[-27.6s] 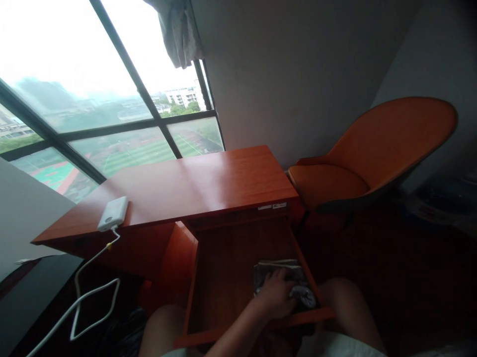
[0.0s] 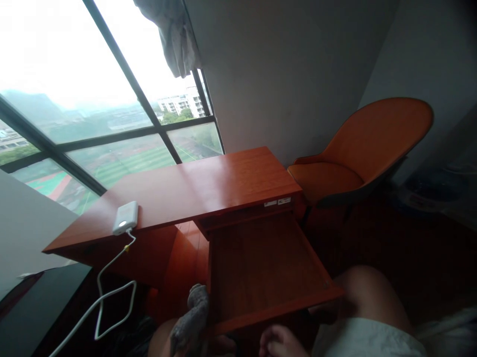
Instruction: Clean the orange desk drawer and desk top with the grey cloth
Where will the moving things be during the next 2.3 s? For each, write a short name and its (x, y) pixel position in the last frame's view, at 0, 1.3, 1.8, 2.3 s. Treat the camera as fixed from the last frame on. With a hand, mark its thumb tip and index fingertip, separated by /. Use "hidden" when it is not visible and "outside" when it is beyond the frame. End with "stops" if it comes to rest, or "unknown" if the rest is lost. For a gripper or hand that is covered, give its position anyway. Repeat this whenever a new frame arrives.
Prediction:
grey cloth: hidden (316, 241) (307, 231) (324, 259)
right hand: (268, 348)/(263, 343) (310, 228)/(309, 230) (300, 234)/(296, 232) (322, 270)/(318, 264)

